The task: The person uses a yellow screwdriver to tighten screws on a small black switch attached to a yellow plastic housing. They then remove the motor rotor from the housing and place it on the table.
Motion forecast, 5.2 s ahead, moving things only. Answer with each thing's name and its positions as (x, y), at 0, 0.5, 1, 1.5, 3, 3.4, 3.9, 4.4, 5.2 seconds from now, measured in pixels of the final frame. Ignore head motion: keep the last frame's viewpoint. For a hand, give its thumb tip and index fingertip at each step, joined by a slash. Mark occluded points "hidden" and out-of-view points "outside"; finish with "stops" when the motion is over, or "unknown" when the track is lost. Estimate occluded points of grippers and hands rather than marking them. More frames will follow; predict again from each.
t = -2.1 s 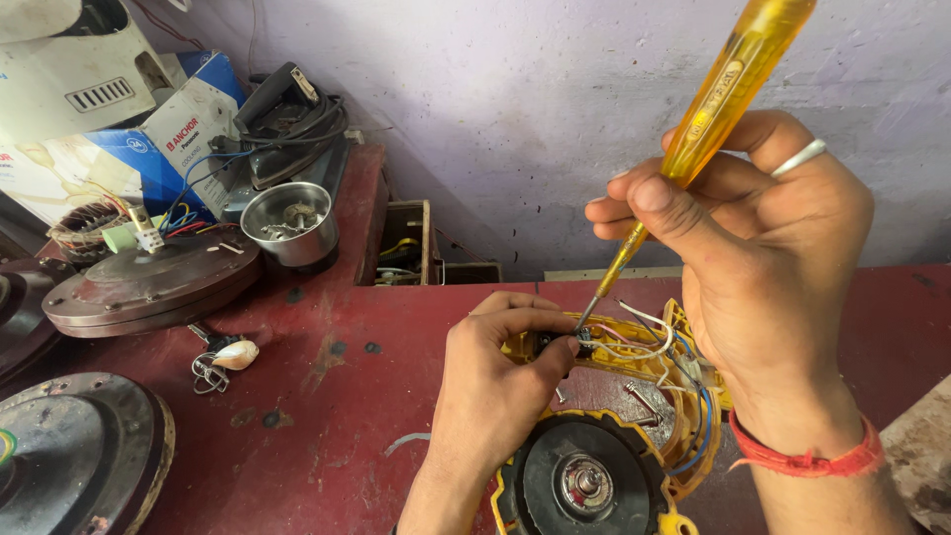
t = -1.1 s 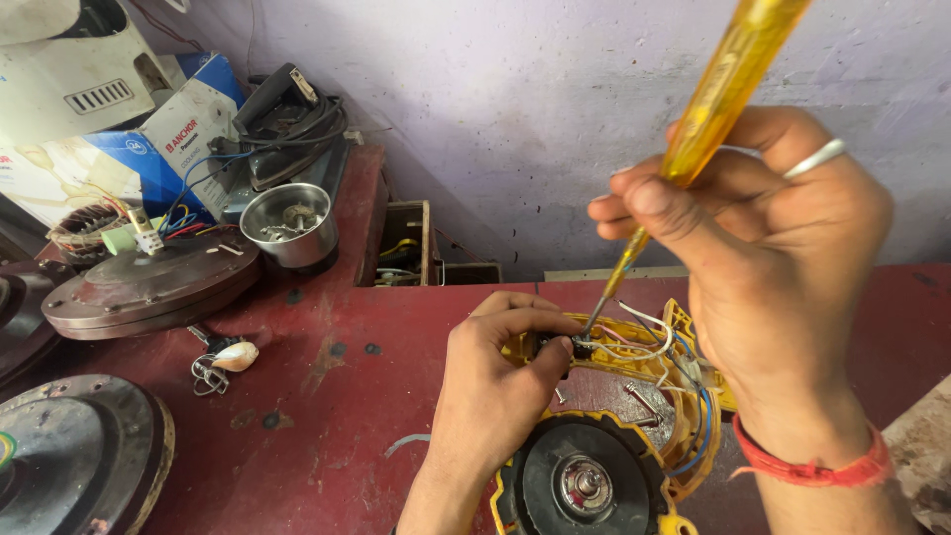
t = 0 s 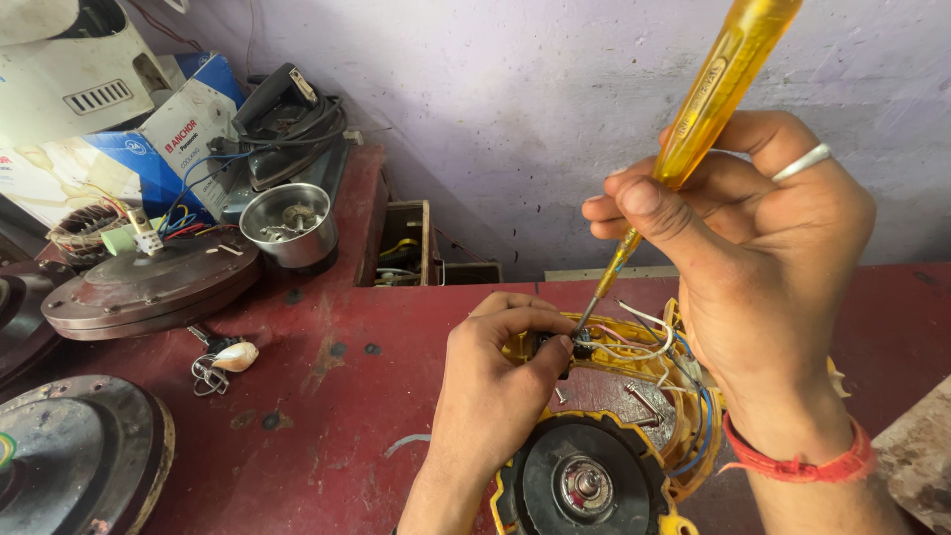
yellow screwdriver: (688, 146) (686, 147) (678, 152) (635, 154) (631, 158) (626, 163) (601, 169) (636, 165) (645, 164)
right hand: (636, 179)/(672, 146) (648, 184)/(659, 139) (610, 193)/(713, 138) (603, 219)/(661, 146) (575, 226)/(595, 194) (575, 231)/(617, 190) (585, 231)/(585, 191) (566, 245)/(605, 207) (569, 245)/(621, 198)

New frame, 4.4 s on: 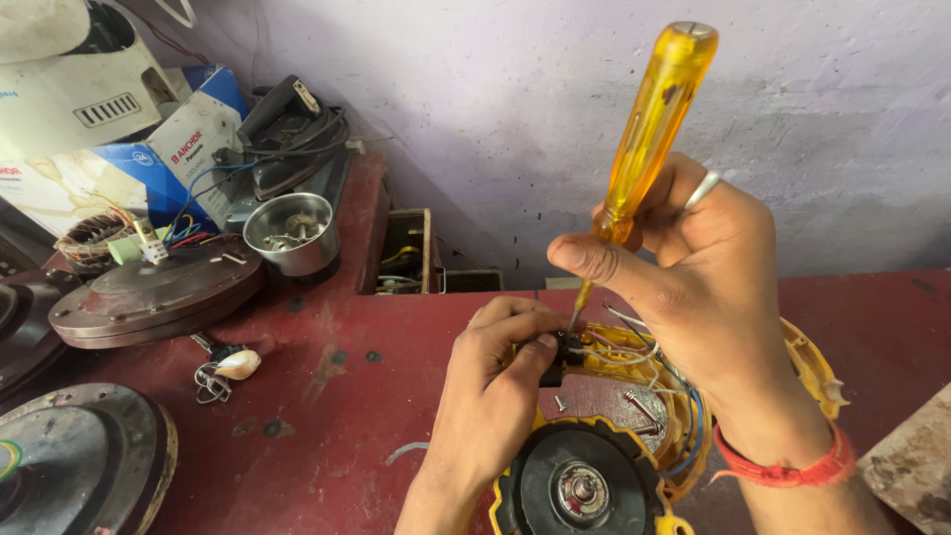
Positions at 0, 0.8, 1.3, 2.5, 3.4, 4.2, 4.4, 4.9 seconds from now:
yellow screwdriver: (632, 175) (640, 175) (645, 173) (594, 169) (651, 173) (630, 177) (622, 174) (593, 176)
left hand: (549, 339)/(570, 325) (570, 335)/(576, 330) (563, 334)/(570, 335) (563, 335)/(570, 334) (567, 336)/(574, 333) (563, 336)/(572, 335) (563, 337)/(573, 334) (542, 333)/(568, 329)
right hand: (564, 254)/(601, 216) (566, 254)/(617, 208) (575, 240)/(616, 201) (592, 230)/(567, 209) (573, 230)/(599, 206) (617, 228)/(582, 204) (599, 219)/(586, 198) (596, 233)/(560, 225)

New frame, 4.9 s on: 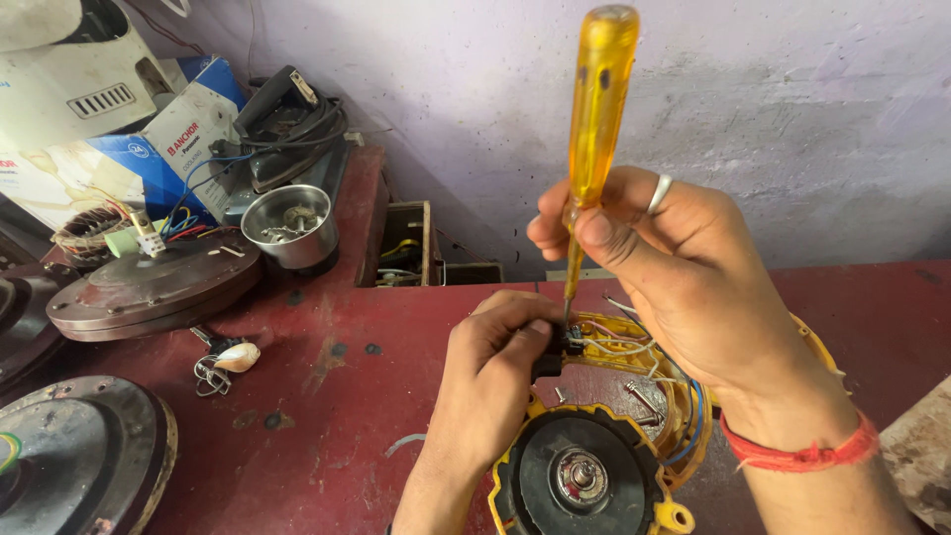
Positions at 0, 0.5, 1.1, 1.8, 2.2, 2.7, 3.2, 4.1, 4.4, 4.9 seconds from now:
yellow screwdriver: (590, 163) (568, 147) (588, 127) (575, 237) (664, 303) (824, 500) (724, 522) outside stops
yellow plastic motor housing with black switch: (596, 406) (595, 402) (592, 407) (585, 395) (621, 412) (649, 499) (528, 520) (507, 489) (510, 491) (507, 500)
yellow curved handle cover: (814, 352) (814, 352) (814, 352) (814, 352) (814, 352) (814, 352) (814, 352) (762, 377) (815, 334) (839, 447)
left hand: (539, 325)/(565, 320) (517, 337)/(537, 268) (514, 338)/(551, 285) (391, 302)/(419, 328) (401, 299)/(422, 321) (433, 395)/(511, 379) (361, 493)/(403, 464) (395, 506)/(404, 472) (398, 516)/(408, 479) outside/(388, 502)
right hand: (593, 222)/(557, 214) (574, 239)/(565, 207) (595, 207)/(572, 202) (571, 311)/(588, 286) (665, 392)/(677, 341) (674, 492)/(687, 446) outside/(663, 482) (722, 408)/(708, 349) (866, 322)/(807, 308) (882, 389)/(817, 397)

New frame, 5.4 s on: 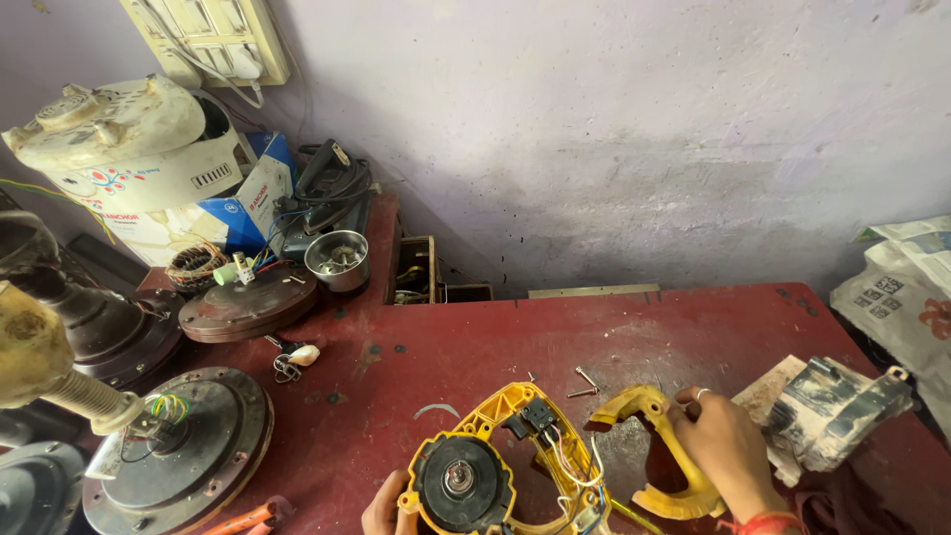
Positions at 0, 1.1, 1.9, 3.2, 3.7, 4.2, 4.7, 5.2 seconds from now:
yellow plastic motor housing with black switch: (498, 453) (443, 472) (501, 434) (474, 411) (474, 413) (472, 408) (483, 392) (471, 387)
yellow curved handle cover: (669, 438) (679, 426) (684, 432) (657, 421) stops
dusty metal gear casing with base plate: (817, 413) (817, 413) (817, 413) (809, 399) (785, 391) (773, 395) stops
motor rotor with black fan: (458, 480) (458, 480) (458, 480) (458, 480) (458, 480) (458, 480) (458, 480) (461, 435)
left hand: (413, 481)/(422, 475) (415, 453)/(412, 409) (474, 397)/(457, 384) (417, 422)/(418, 418) (424, 423)/(422, 419) (416, 351)/(451, 364) (426, 356)/(446, 350) (421, 402)/(467, 386)
right hand: (668, 401)/(682, 395) (518, 490)/(512, 478) (687, 470)/(723, 442) (844, 410)/(873, 379) (777, 406)/(853, 352) (531, 399)/(537, 374) (526, 387)/(524, 363) (479, 443)/(508, 403)

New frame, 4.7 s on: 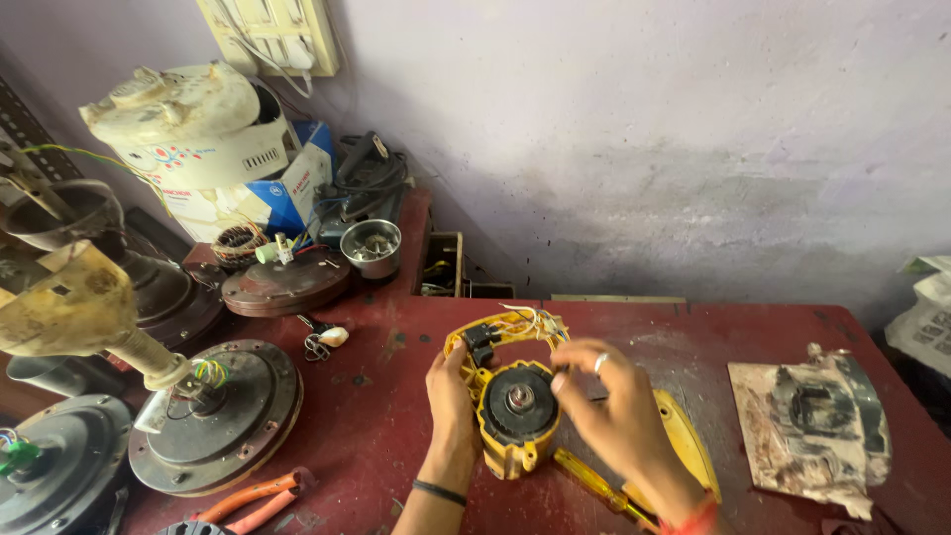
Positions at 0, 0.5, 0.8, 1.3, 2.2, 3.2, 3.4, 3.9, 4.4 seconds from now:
yellow plastic motor housing with black switch: (508, 386) (495, 381) (494, 377) (490, 381) (482, 381) (437, 372) stops
yellow curved handle cover: (684, 443) (684, 443) (684, 443) (684, 443) (684, 443) (684, 443) (684, 443) (698, 428) (705, 436)
motor rotor with black fan: (520, 401) (510, 407) (509, 401) (511, 407) (625, 384) (541, 402) (547, 403) (558, 435) (568, 432)
left hand: (458, 344)/(477, 340) (448, 388)/(493, 378) (453, 393)/(495, 389) (550, 466)/(501, 394) (525, 446)/(492, 399) (544, 453)/(522, 400) (543, 444)/(522, 398) (562, 448)/(552, 435) (554, 437)/(589, 434)
right hand: (557, 382)/(556, 359) (508, 430)/(538, 396) (507, 423)/(531, 376) (517, 427)/(529, 385) (664, 339)/(658, 320) (547, 366)/(550, 376) (582, 377)/(597, 381) (655, 506)/(658, 484) (589, 400)/(581, 407)

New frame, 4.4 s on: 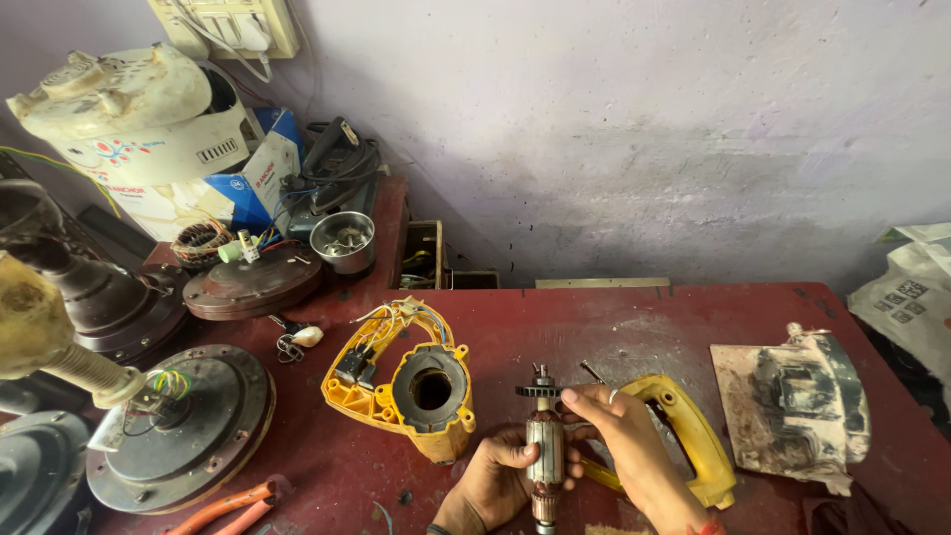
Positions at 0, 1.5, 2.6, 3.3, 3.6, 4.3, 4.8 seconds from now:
motor rotor with black fan: (544, 446) (536, 422) (533, 415) stops
dark maroon cloth: (850, 516) outside (503, 504) (493, 499) (508, 510) (499, 499) (469, 486)
left hand: (533, 444)/(570, 437) (496, 391)/(549, 411) (490, 393)/(550, 410) (486, 400)/(542, 415) (491, 394)/(548, 415) (492, 394)/(549, 410) (463, 428)/(512, 445)
right hand: (569, 403)/(562, 408) outside (517, 504)/(504, 475) (511, 491)/(499, 465) (512, 507)/(508, 490) (508, 499)/(501, 476) (472, 467)/(476, 437)

